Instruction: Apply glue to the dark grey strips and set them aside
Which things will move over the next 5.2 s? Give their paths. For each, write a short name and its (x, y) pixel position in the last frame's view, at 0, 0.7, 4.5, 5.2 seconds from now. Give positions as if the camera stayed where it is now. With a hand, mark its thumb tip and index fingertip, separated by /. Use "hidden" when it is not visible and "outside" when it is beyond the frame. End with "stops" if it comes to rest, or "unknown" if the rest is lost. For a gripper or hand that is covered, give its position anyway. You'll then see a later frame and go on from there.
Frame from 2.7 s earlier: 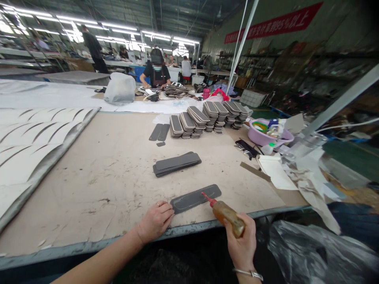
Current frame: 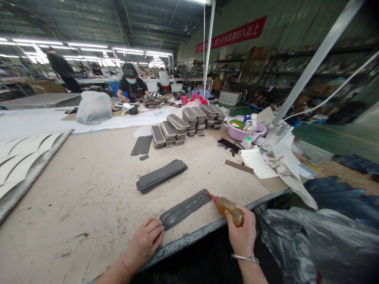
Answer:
glue squeeze bottle with red nozzle: (227, 209) (227, 220) (230, 215) (223, 225)
dark grey strip: (185, 208) (182, 208) (126, 147) (126, 147)
dark grey strip: (162, 174) (162, 174) (166, 171) (192, 205)
left hand: (162, 231)/(168, 230) (162, 232)/(167, 231) (152, 181)/(155, 180) (176, 230)/(179, 223)
right hand: (229, 211)/(236, 207) (231, 222)/(239, 217) (234, 214)/(236, 211) (227, 228)/(233, 219)

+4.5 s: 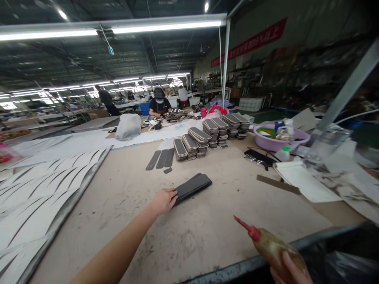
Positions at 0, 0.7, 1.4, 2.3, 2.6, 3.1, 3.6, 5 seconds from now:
glue squeeze bottle with red nozzle: (274, 251) (267, 265) (224, 256) (271, 247) (236, 259) (231, 268) (277, 257) (281, 249)
dark grey strip: (191, 186) (223, 230) stops
left hand: (177, 196)/(179, 195) (205, 260)/(207, 250) (192, 251)/(199, 246) (191, 250)/(198, 246) (193, 252)/(198, 247) (193, 252)/(199, 249) (192, 251)/(198, 247) (191, 250)/(198, 244)
right hand: (282, 252)/(282, 246) (276, 272)/(282, 258) (230, 263)/(233, 253) (274, 251)/(286, 248) (241, 265)/(248, 255) (237, 273)/(241, 262) (281, 264)/(289, 258) (284, 252)/(298, 250)

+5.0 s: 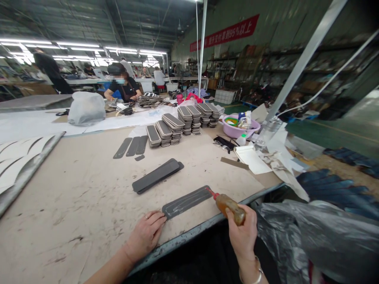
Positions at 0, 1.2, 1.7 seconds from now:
right hand: (230, 209)/(238, 206) (236, 212)/(247, 210) (226, 208)/(232, 205)

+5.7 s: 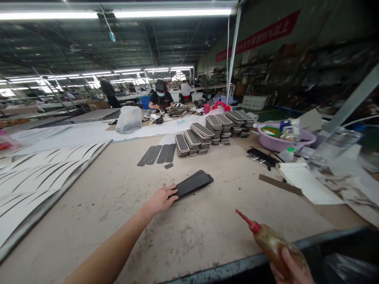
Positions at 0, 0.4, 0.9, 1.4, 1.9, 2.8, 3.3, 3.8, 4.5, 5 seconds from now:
glue squeeze bottle with red nozzle: hidden (281, 251) (247, 262) (223, 260) (252, 269) (245, 269) (225, 266) (252, 277) (229, 280) (254, 275)
dark grey strip: (190, 184) (195, 185) (224, 241) (221, 238) stops
left hand: (177, 196)/(179, 192) (185, 208)/(187, 208) (188, 256)/(193, 249) (191, 250)/(196, 251) stops

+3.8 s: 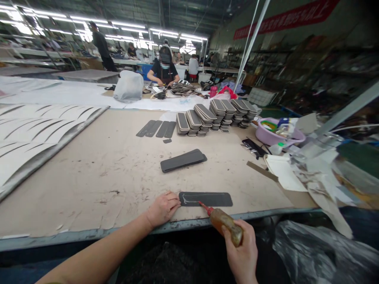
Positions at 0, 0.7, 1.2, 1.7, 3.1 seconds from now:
glue squeeze bottle with red nozzle: (224, 224) (207, 224) (226, 223) (240, 221) (256, 222)
right hand: (226, 227)/(234, 223) (212, 229)/(216, 222) (230, 227)/(237, 223) (241, 226)/(249, 223) (258, 224)/(269, 225)

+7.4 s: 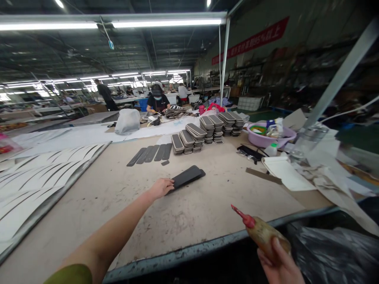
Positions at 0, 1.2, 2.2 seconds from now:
glue squeeze bottle with red nozzle: (264, 237) (224, 240) (222, 231)
dark grey strip: (186, 176) (207, 214) (206, 214)
left hand: (174, 187)/(174, 188) (189, 229)/(191, 232) (183, 230)/(187, 232)
right hand: (272, 238)/(268, 231) (226, 244)/(234, 234) (225, 234)/(231, 229)

